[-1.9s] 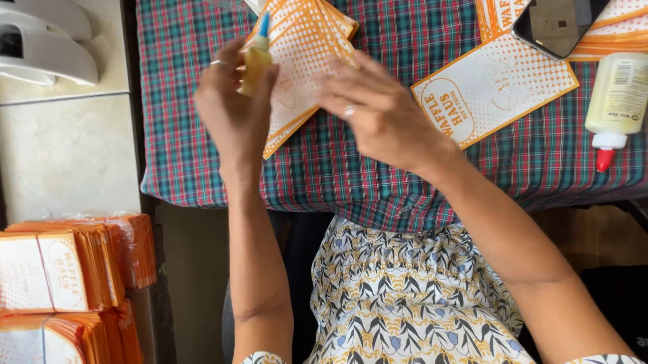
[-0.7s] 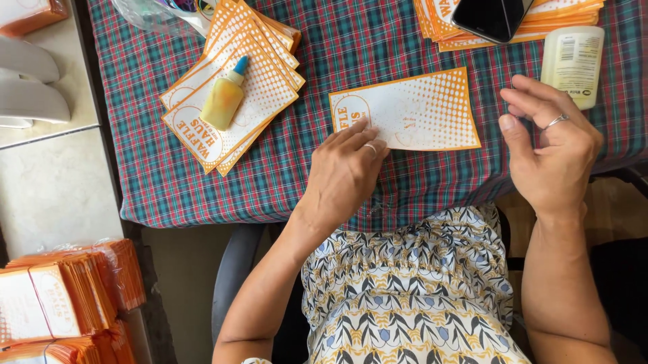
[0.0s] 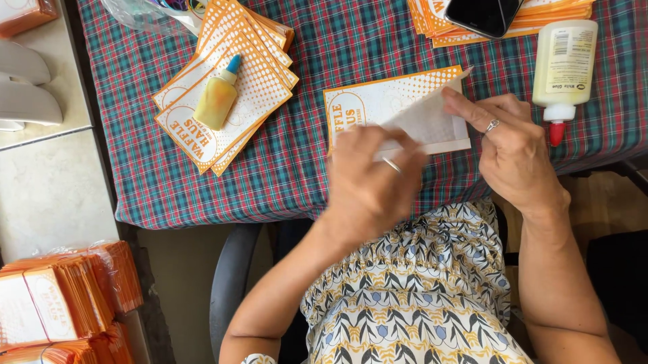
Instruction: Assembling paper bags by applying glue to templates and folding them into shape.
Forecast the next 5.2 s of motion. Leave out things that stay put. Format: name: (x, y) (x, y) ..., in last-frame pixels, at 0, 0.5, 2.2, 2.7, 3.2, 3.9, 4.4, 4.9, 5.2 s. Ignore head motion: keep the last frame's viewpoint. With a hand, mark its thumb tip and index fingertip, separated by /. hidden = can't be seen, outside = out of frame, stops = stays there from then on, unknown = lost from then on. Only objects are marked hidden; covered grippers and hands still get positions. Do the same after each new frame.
large white glue bottle with red tip: (563, 71) (564, 71) (609, 138) (638, 129) outside (516, 43) (519, 29) (522, 107) (526, 115)
orange and white Waffle Haus paper bag: (397, 113) (398, 118) (393, 123) (390, 119) (382, 114) (383, 106) stops
left hand: (419, 156)/(421, 155) (443, 131)/(430, 92) (444, 139)/(422, 83) (440, 148)/(413, 99) (430, 136)/(409, 80) (429, 139)/(413, 69) (429, 140)/(413, 68) (427, 138)/(411, 69) (421, 130)/(409, 73)
right hand: (499, 129)/(450, 96) (564, 79)/(611, 38) (578, 143)/(579, 141) (554, 134)/(603, 114) (571, 94)/outside (502, 59)/(540, 39) (508, 42)/(541, 20) (514, 116)/(544, 100) (518, 125)/(550, 113)

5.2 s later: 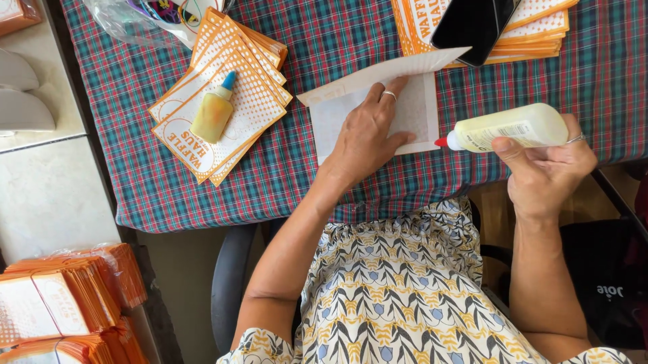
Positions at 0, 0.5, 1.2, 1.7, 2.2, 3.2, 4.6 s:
large white glue bottle with red tip: (506, 130) (409, 150) (543, 94) (537, 101) stops
orange and white Waffle Haus paper bag: (375, 113) (372, 106) (380, 114) (377, 116) (378, 115) (376, 118) (136, 96)
left hand: (411, 135)/(402, 81) (395, 87)/(394, 123) (404, 181)/(407, 168) (345, 165)/(355, 152) (343, 163)/(353, 148) (315, 123)/(312, 88) (165, 146)/(125, 113)
right hand: (499, 137)/(528, 127) (406, 155)/(428, 148) (561, 89)/(571, 69) (441, 137)/(438, 138) (427, 145)/(424, 141) (432, 149)/(425, 82) (224, 120)/(210, 109)

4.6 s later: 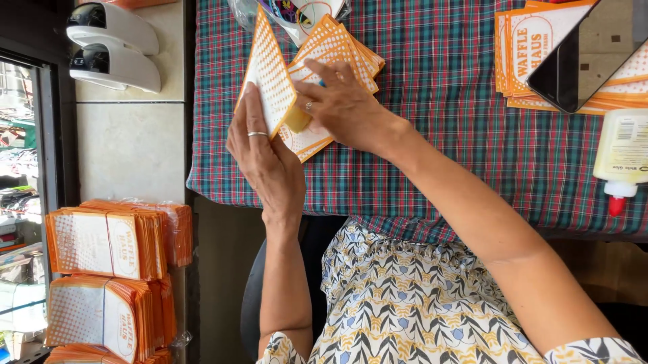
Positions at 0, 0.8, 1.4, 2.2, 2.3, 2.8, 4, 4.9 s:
small yellow glue bottle with blue tip: (299, 113) (398, 128) (351, 102) (306, 97) stops
orange and white Waffle Haus paper bag: (267, 76) (299, 104) stops
orange and white Waffle Haus paper bag: (579, 45) (579, 45) (579, 45) (636, 48) (634, 53) (565, 114) (491, 129) (488, 133)
black smartphone: (591, 53) (591, 53) (629, 38) outside outside (604, 54) (575, 87) (575, 87)
left hand: (266, 125)/(249, 89) (403, 110)/(394, 90) (370, 105)/(349, 70) (527, 89)/(539, 72) (524, 87)/(537, 77) (456, 164)/(455, 156) (448, 172)/(456, 165) (486, 188)/(499, 178)
right hand: (311, 115)/(303, 103) (467, 94)/(490, 62) (547, 111)/(593, 36) (587, 93)/(610, 57) (592, 89)/(614, 57) (565, 103)/(583, 75) (514, 168)/(524, 154) (533, 162)/(505, 153)

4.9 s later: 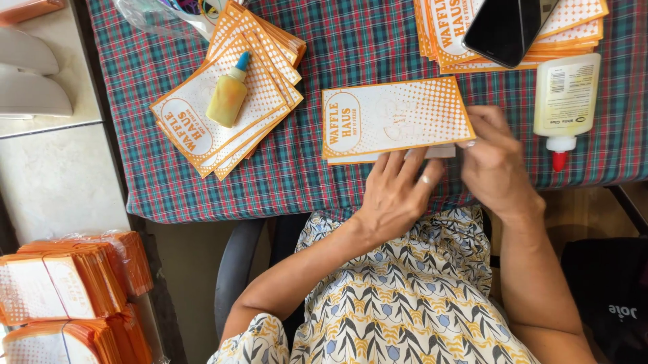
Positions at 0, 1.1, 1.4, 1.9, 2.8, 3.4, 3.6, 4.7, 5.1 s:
orange and white Waffle Haus paper bag: (397, 118) (407, 128) (404, 130) (401, 132) (403, 132) (406, 130) (406, 128) (407, 124) (407, 123)
left hand: (428, 166)/(438, 154) (367, 147)/(370, 145) (366, 160)/(371, 140) (365, 170)/(374, 137) (367, 174)/(376, 137) (366, 178)/(375, 139) (366, 178)/(374, 138) (364, 171)/(386, 173) (362, 169)/(386, 171)
right hand: (473, 131)/(443, 126) (372, 198)/(365, 175) (363, 203)/(358, 173) (364, 201)/(358, 176) (364, 200)/(358, 176) (367, 202)/(363, 174) (388, 199)/(395, 164) (440, 184)/(433, 152) (464, 176)/(465, 154)

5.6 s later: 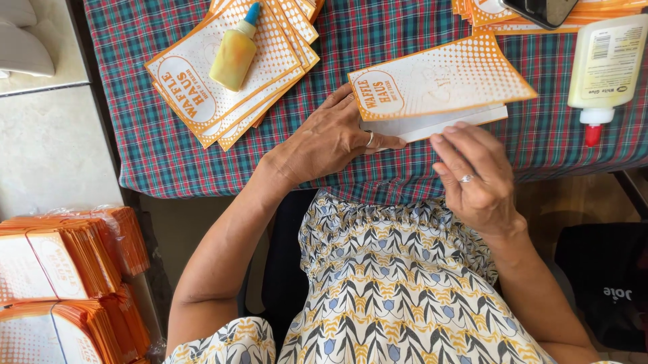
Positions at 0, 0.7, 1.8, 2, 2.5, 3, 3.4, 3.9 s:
large white glue bottle with red tip: (604, 71) (604, 71) (604, 71) (604, 71) (606, 58) (559, 45) (561, 46) (565, 99)
orange and white Waffle Haus paper bag: (435, 89) (434, 93) (417, 62) (417, 71) (409, 84) (409, 94) (404, 70) (400, 67)
left hand: (385, 147)/(408, 143) (383, 144)/(391, 130) (404, 116)/(425, 88) (449, 97)/(445, 57) (448, 106)/(430, 63) (460, 114)/(432, 59) (457, 115)/(432, 58) (453, 113)/(429, 57)
right hand: (437, 165)/(435, 136) (379, 190)/(379, 146) (440, 160)/(451, 130) (588, 90)/(636, 66) (583, 73)/(620, 48) (537, 55)/(571, 36) (537, 58)/(571, 40) (540, 110)/(574, 87)

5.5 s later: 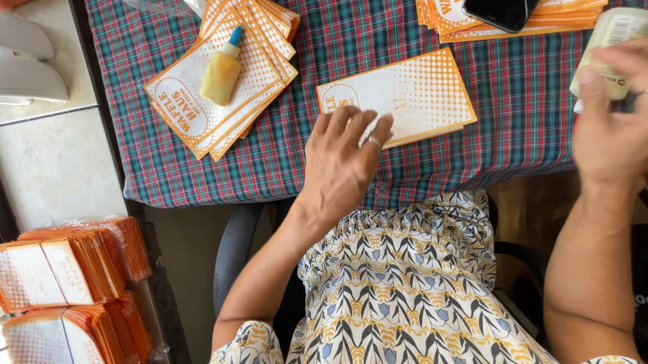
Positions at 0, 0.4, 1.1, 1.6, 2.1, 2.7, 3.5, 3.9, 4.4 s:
orange and white Waffle Haus paper bag: (397, 101) (390, 101) (389, 99) (390, 100) (391, 99) (392, 104) (404, 143) (298, 99) (307, 105)
left hand: (390, 128)/(388, 114) (363, 157)/(376, 142) (361, 151)/(365, 142) (353, 154)/(362, 142) (406, 119)/(391, 124) (320, 112)/(319, 79) (413, 182)/(418, 128) (277, 130)/(287, 93) (267, 78)/(223, 56)
right hand: (566, 73)/(567, 64) (450, 126)/(448, 125) (446, 125)/(446, 123) (447, 123)/(447, 118) (459, 130)/(448, 51) (460, 128)/(447, 52) (466, 14)/(457, 3) (433, 50)/(440, 25) (361, 90)/(360, 47)

